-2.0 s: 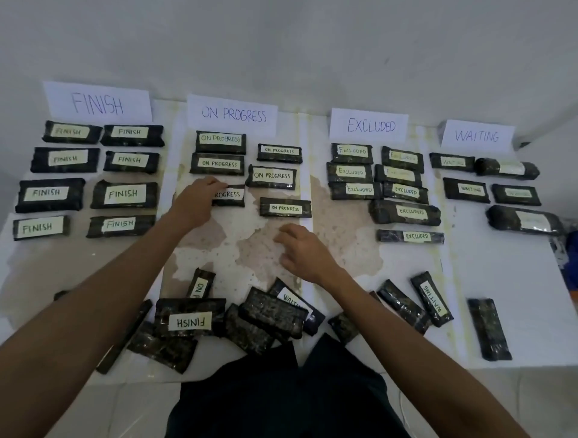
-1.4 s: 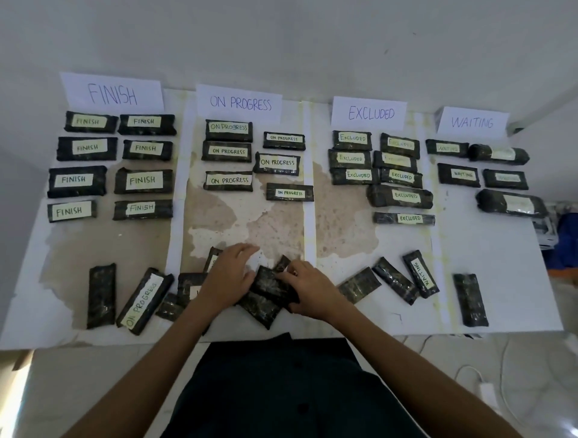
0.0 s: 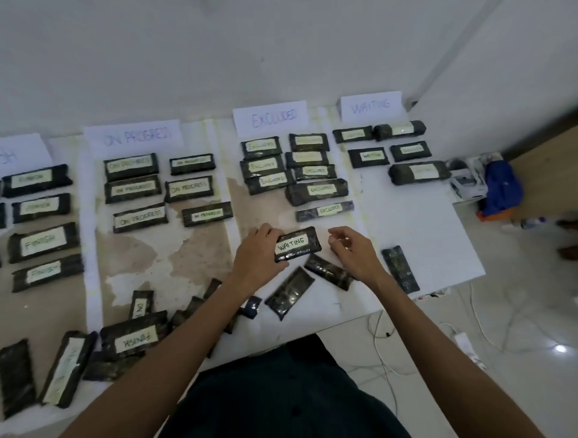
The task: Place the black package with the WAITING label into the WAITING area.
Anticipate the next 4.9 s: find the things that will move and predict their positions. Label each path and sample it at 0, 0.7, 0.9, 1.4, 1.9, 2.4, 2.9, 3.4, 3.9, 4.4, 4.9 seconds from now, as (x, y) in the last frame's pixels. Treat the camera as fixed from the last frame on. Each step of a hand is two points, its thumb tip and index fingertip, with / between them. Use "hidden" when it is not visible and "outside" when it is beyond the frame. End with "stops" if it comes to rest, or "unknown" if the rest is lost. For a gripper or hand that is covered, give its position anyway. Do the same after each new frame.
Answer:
black package with WAITING label: (294, 244) (367, 183) stops
black package with WAITING label: (349, 259) (349, 259) (349, 259) (349, 259) (350, 262) (383, 223) (390, 216) (384, 208) (377, 199) stops
black package with green WAITING label: (400, 269) (400, 269) (400, 269) (400, 269) (400, 269) (400, 269) (400, 269) (400, 269) (396, 268) (416, 249) (414, 240)
left hand: (289, 262)/(283, 233) (368, 193)/(360, 173) (369, 192)/(362, 173) (368, 193)/(366, 175) (340, 264)/(353, 250) (381, 233)/(378, 215) (394, 218)/(377, 212) (387, 209)/(384, 198) (376, 202)/(384, 188) (399, 242)/(400, 231) (401, 229)/(399, 226)
right hand: (331, 237)/(329, 231) (397, 226)/(395, 215) (397, 223)/(397, 214) (396, 224)/(396, 216) (402, 240)/(398, 230) (419, 223)/(418, 214) (400, 227)/(402, 221) (398, 228)/(395, 216) (389, 272)/(396, 244) (419, 242)/(415, 235) (408, 251)/(413, 227)

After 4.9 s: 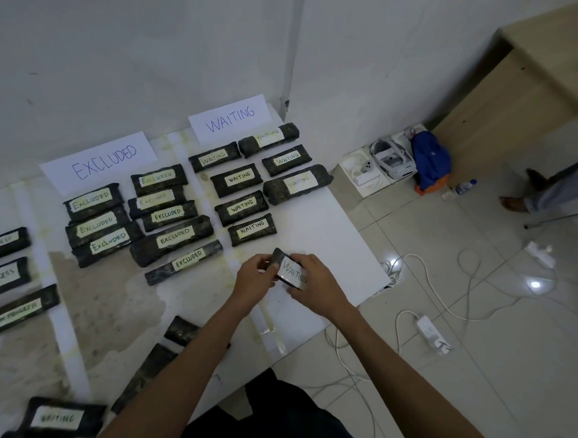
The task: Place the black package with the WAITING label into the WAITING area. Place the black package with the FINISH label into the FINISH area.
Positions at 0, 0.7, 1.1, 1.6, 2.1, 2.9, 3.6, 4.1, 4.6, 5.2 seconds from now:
black package with green WAITING label: (294, 272) (299, 219) (306, 212) stops
black package with FINISH label: (193, 336) (193, 336) (193, 336) (198, 331) (179, 358) outside outside outside outside outside
left hand: (274, 264)/(275, 258) (265, 245)/(267, 231) (205, 301)/(211, 286) (153, 374)/(155, 349) (145, 380)/(150, 337) outside outside outside outside outside
right hand: (286, 288)/(290, 256) (309, 221)/(294, 203) (239, 295)/(226, 264) (210, 342)/(205, 333) (189, 361)/(175, 350) (25, 412)/(22, 395) outside outside outside outside

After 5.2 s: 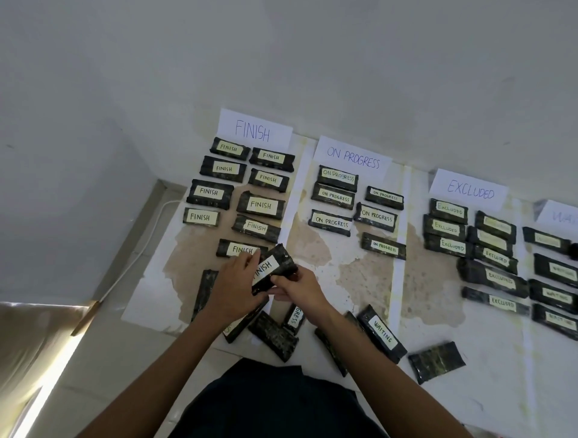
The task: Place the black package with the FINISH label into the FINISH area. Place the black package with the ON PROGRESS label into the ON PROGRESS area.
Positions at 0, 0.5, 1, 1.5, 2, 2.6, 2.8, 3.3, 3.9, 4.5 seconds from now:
wide black package with FINISH label: (268, 269) (183, 247) (192, 241) stops
black package with ON PROGRESS label: (205, 293) (205, 293) (205, 303) (207, 292) (209, 281) (288, 255) (320, 249) (323, 251) stops
black package with ON PROGRESS label: (296, 315) (296, 315) (296, 315) (296, 315) (296, 315) (296, 315) (296, 315) (296, 315) (316, 291) (369, 272)
left hand: (267, 294)/(256, 253) (165, 263)/(179, 232) (171, 250)/(188, 224) (181, 277)/(169, 255) (198, 280)/(181, 264) (278, 259)/(271, 247) (297, 257)/(289, 240) (288, 279)/(292, 268) (279, 314)/(290, 292) (322, 308)/(329, 287)
right hand: (272, 278)/(272, 272) (245, 283)/(241, 276) (210, 306)/(198, 304) (208, 296)/(203, 287) (216, 285)/(210, 274) (292, 268)/(294, 244) (327, 257)/(323, 239) (319, 274)/(324, 257) (311, 294)/(321, 274) (377, 280)/(366, 263)

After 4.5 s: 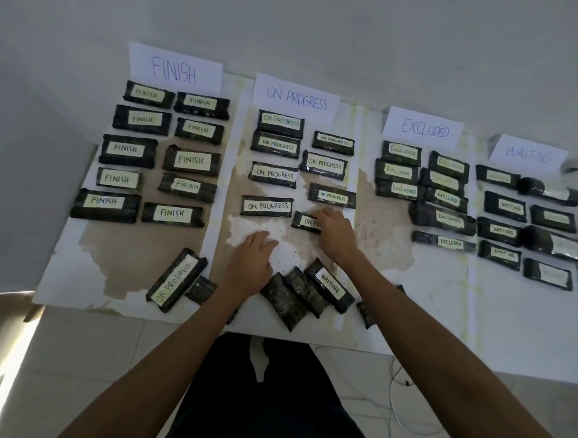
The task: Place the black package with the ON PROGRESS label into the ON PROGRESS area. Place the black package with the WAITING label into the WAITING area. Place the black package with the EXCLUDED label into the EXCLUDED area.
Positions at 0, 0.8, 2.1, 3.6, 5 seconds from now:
black package with WAITING label: (330, 285) (326, 284) (507, 286) stops
black package with EXCLUDED label: (375, 309) (375, 309) (375, 309) (409, 296) (381, 214)
left hand: (265, 265)/(272, 243) (300, 292)/(301, 269) (442, 292)/(449, 271) (409, 280)/(419, 288) (363, 237)/(363, 212)
right hand: (324, 231)/(313, 214) (328, 305)/(329, 269) (521, 300)/(508, 275) (433, 306)/(430, 278) (385, 230)/(386, 210)

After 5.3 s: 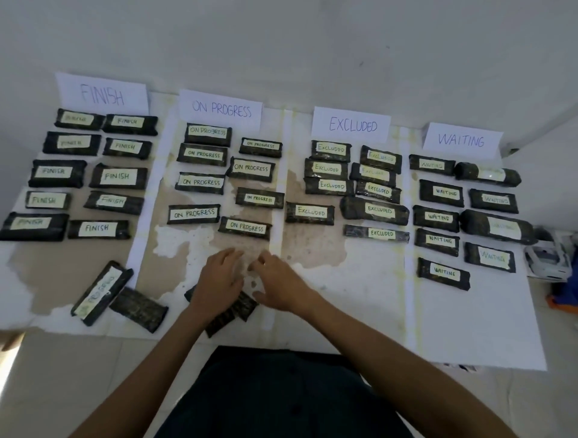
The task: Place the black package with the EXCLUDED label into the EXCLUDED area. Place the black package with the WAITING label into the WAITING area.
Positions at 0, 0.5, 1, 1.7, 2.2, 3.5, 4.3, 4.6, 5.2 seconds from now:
black package with EXCLUDED label: (238, 303) (244, 284) (254, 286) (308, 238) (308, 245) stops
black package with WAITING label: (214, 316) (214, 316) (214, 316) (214, 316) (214, 316) (213, 298) (284, 300) (379, 302) (491, 291)
left hand: (239, 275)/(239, 254) (216, 293)/(219, 264) (229, 286)/(233, 269) (292, 263)/(286, 238) (257, 280)/(255, 256) (191, 286)/(204, 268) (270, 289)/(282, 273) (346, 295)/(356, 271) (433, 323)/(450, 310)
right hand: (254, 292)/(252, 266) (256, 294)/(251, 278) (254, 304)/(257, 273) (303, 252)/(308, 228) (290, 263)/(286, 240) (216, 297)/(222, 279) (302, 310)/(293, 278) (396, 319)/(393, 287) (513, 310)/(512, 286)

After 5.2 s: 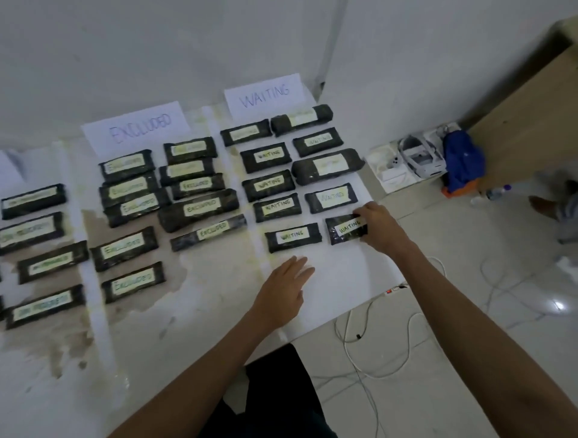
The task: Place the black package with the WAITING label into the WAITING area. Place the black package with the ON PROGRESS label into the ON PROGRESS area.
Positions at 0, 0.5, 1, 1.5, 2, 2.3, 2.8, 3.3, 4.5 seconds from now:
left hand: (297, 292)/(309, 269) (283, 281)/(293, 264) (126, 353)/(142, 317) outside outside outside outside outside outside
right hand: (365, 237)/(357, 214) (328, 252)/(332, 218) (161, 350)/(167, 296) outside outside outside outside outside outside

